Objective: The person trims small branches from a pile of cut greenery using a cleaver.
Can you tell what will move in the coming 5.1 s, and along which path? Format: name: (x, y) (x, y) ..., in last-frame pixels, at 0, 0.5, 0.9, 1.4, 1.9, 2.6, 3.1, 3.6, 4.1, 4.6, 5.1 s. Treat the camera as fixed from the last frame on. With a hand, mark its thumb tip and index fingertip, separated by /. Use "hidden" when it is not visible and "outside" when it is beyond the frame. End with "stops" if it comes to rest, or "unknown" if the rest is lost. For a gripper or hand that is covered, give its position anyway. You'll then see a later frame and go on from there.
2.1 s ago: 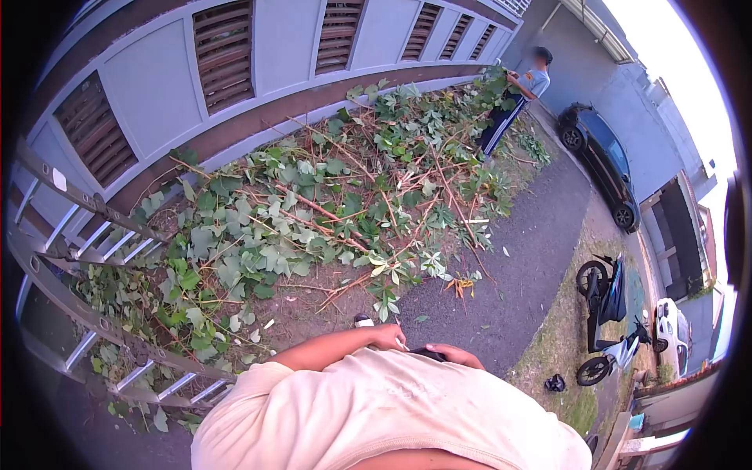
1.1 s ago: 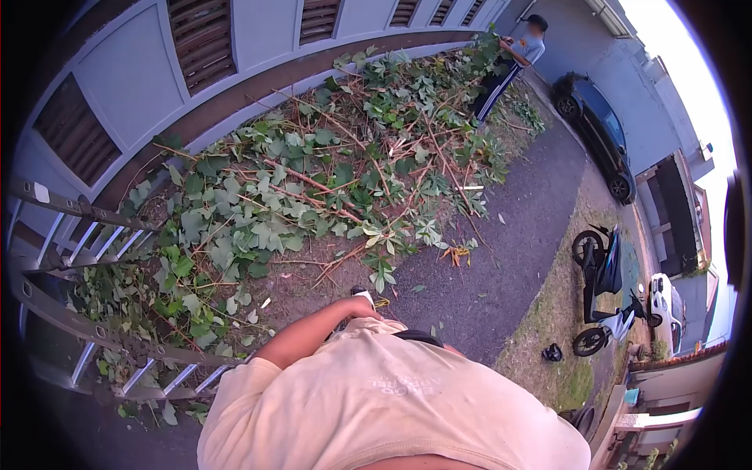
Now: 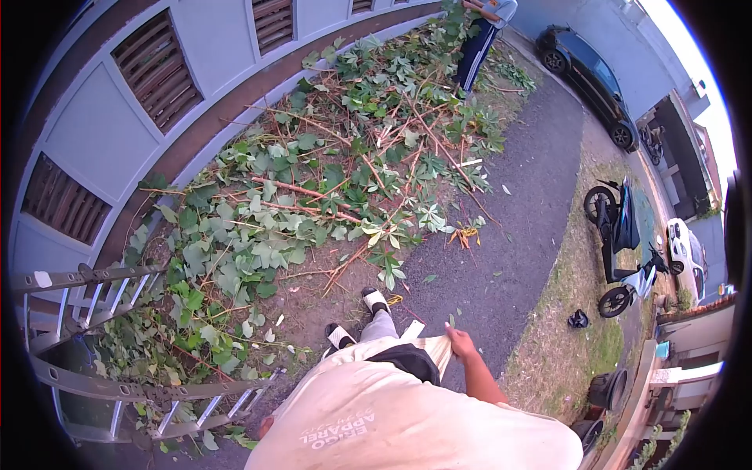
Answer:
left hand: (282, 365)/(281, 364) (295, 414)/(300, 414) (315, 432)/(324, 432) (319, 450)/(323, 453) (321, 426)/(318, 428) (295, 392)/(301, 383) (298, 361)/(297, 371) (300, 378)/(296, 383) (349, 446)/(353, 444) outside (353, 376)/(358, 376)
right hand: (446, 326)/(443, 337) (439, 360)/(431, 360) (448, 360)/(440, 362) (435, 369)/(426, 372) (446, 346)/(437, 348) (373, 351)/(374, 346) (338, 325)/(346, 321) (402, 346)/(409, 350) (389, 362)/(386, 356) (437, 375)/(435, 374) (472, 372)/(460, 374)

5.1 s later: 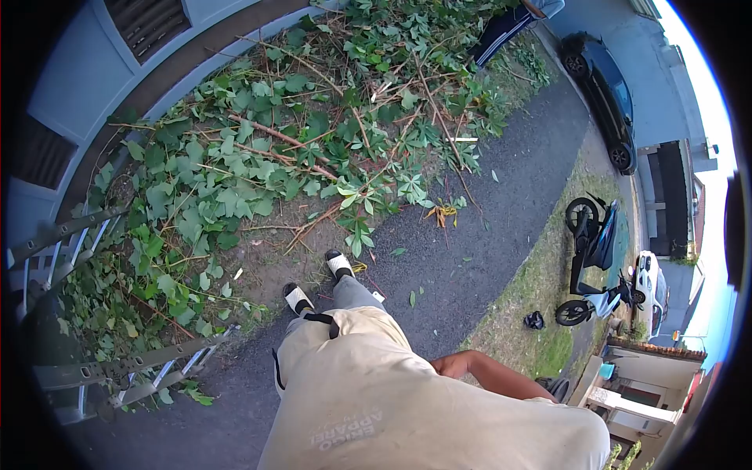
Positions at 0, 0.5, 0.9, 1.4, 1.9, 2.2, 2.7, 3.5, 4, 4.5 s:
steel cleaver: (377, 296) (377, 296) (377, 296) (377, 296) (377, 296) (377, 296) (383, 289) (339, 218) (326, 216) (328, 216)
thin pale forked stick: (277, 227) (277, 227) (277, 227) (277, 227) (277, 227) (281, 229) (283, 228) (291, 227) (291, 224) (292, 221)
left hand: (307, 368)/(312, 366) (325, 402)/(329, 402) (298, 367)/(298, 383) (287, 327)/(284, 332) (299, 248)/(296, 247) (313, 228)/(312, 225) (287, 225)/(288, 221) (296, 227)/(284, 221) (287, 225)/(273, 227) (291, 221)/(281, 222)
right hand: (429, 387)/(417, 383) (417, 299)/(416, 297) (385, 317)/(397, 324) (372, 327)/(378, 331) (368, 273)/(369, 277) (371, 278)/(372, 280) (373, 290)/(370, 293) (336, 228)/(338, 233) stops

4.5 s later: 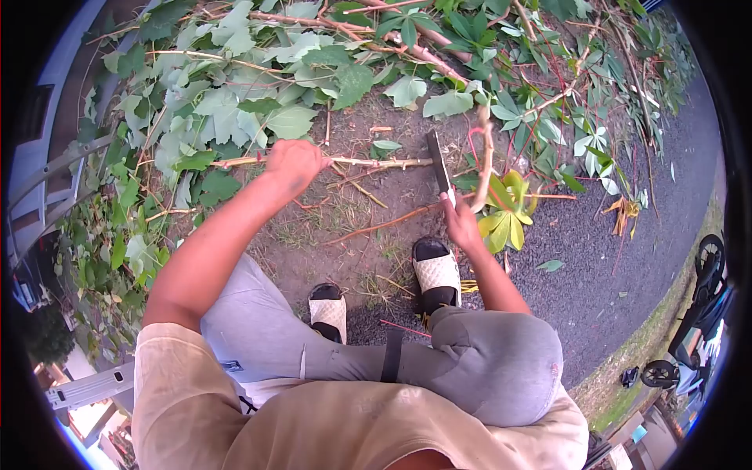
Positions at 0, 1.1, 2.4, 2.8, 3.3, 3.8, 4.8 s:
steel cleaver: (439, 164) (496, 145) (517, 124) (478, 153) (411, 33) (415, 58) (464, 67)
thin pale forked stick: (347, 161) (365, 159) (367, 78) (347, 177) stops
thick bare reddish branch: (429, 35) (429, 35) (429, 35) (429, 35) outside (398, 11) (386, 39)
leafy reddish forked branch: (370, 38) (370, 38) (370, 38) (370, 38) (370, 38) (370, 38) (340, 107)
thin crooked orange branch: hidden hidden hidden hidden outside outside (319, 14)
left hand: (330, 163)/(304, 163) (349, 169)/(337, 166) (348, 116)/(341, 134) (334, 165)/(325, 135) (305, 186)/(294, 160) (308, 174)/(301, 159) (308, 126)/(334, 95)
right hand: (446, 195)/(451, 194) (471, 194)/(459, 198) (508, 181)/(483, 185) (469, 186)/(465, 200) (431, 68)/(434, 58) (429, 95)/(433, 84) (462, 104)/(472, 94)

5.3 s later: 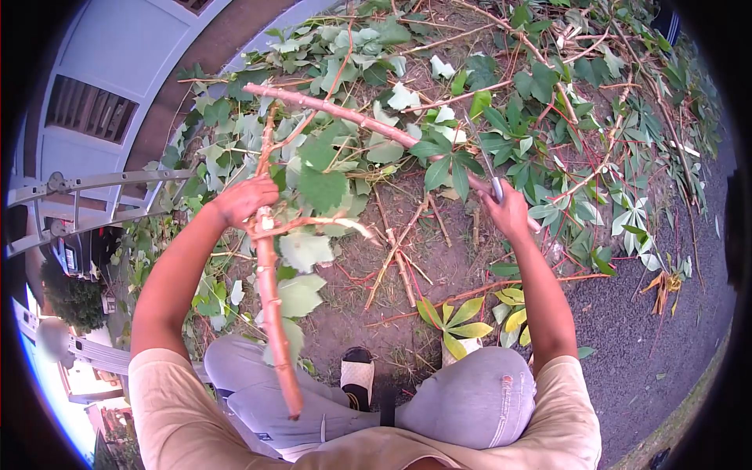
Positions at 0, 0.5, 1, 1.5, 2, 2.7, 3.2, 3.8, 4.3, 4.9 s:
steel cleaver: (484, 159) (461, 151) (561, 283) (509, 252) (502, 230) (407, 198) (383, 200) (393, 210) (394, 178) (395, 208)
thick bare reddish branch: (388, 132) (331, 152) (430, 235) (421, 231) (432, 230) (377, 228) stops
leafy reddish forked branch: (263, 223) (178, 256) (239, 268) (261, 246) stops
thin crooked orange branch: (308, 120) (254, 151) (244, 206) (259, 197) (241, 170) (399, 241) (380, 240) (399, 258) stops
left hand: (265, 222)/(268, 204) (187, 250)/(190, 243) (241, 289)/(248, 277) (248, 228)/(229, 219) (221, 210)/(223, 223) (379, 267)/(371, 263) (360, 262)/(350, 261) (385, 277)/(377, 274) stops
right hand: (482, 193)/(497, 193) (468, 204)/(487, 197) (552, 327)/(563, 328) (520, 293)/(530, 275) (502, 267)/(513, 263) (429, 229)/(439, 240) (397, 214)/(407, 213) (411, 229)/(424, 236) (405, 226)/(412, 241) (414, 226)/(425, 240)

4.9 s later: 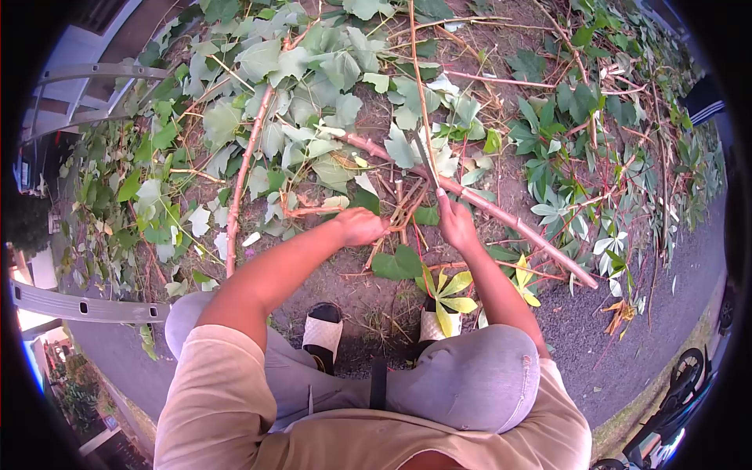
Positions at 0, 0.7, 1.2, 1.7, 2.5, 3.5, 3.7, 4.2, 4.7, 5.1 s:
steel cleaver: (425, 162) (504, 180) (474, 171) (539, 191) (519, 224) (570, 176) (477, 191) (480, 198) (546, 206) (545, 224)
thick bare reddish branch: (470, 197) (465, 198) (451, 192) (483, 213) (455, 199) stops
thin crooked orange branch: (403, 219) (265, 93) hidden (440, 192) (477, 204) (460, 210) (447, 211) (424, 197) (485, 153) (468, 202)
left hand: (386, 231)/(376, 225) (221, 114)/(212, 131) unknown
right hand: (444, 188)/(445, 206) (484, 217)/(491, 212) (479, 210)/(485, 206) (518, 228)/(511, 238) (510, 265)/(497, 275) (538, 216)/(513, 220) (483, 224)/(472, 243) (484, 232)/(474, 252) (537, 243)/(514, 249) (531, 258)/(510, 263)

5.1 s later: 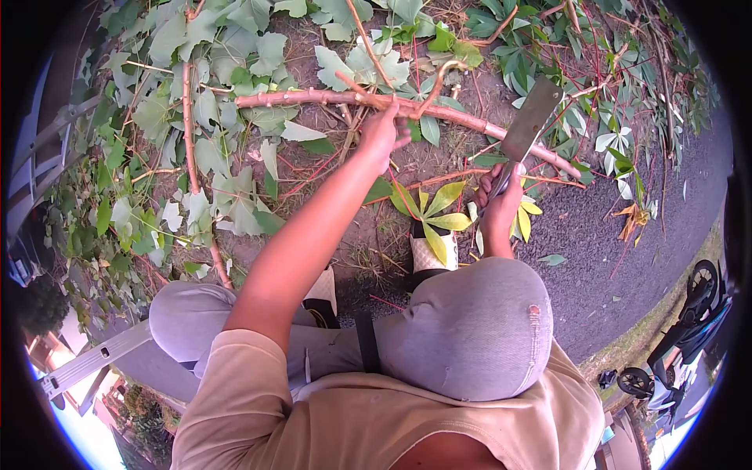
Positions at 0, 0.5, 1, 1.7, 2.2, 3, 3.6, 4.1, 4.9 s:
steel cleaver: (530, 122) (471, 63) (530, 70) (433, 100) (472, 79) (471, 122) (528, 114) (487, 121) (453, 105)
thin crooked orange branch: (409, 113) (400, 127) (390, 128) (388, 124) (390, 81) outside stops
long slender orange stem: (367, 42) (367, 42) (367, 42) (367, 42) (367, 42) outside outside (331, 39) (318, 124)
left hand: (392, 100)/(403, 110) (397, 117)/(398, 130) (387, 117)/(391, 131) (386, 114)/(391, 126) (392, 101)/(386, 103) (382, 55)/(390, 48) (335, 24)/(338, 14) (332, 66)/(314, 66) (304, 134)/(292, 130)
right hand: (520, 166)/(494, 174) (460, 135)/(452, 149) (477, 143)/(458, 155) (454, 148)/(446, 168) (478, 139)/(456, 154) (470, 163)/(448, 176) (525, 146)/(501, 158) (488, 160)/(467, 177) (474, 149)/(454, 166)

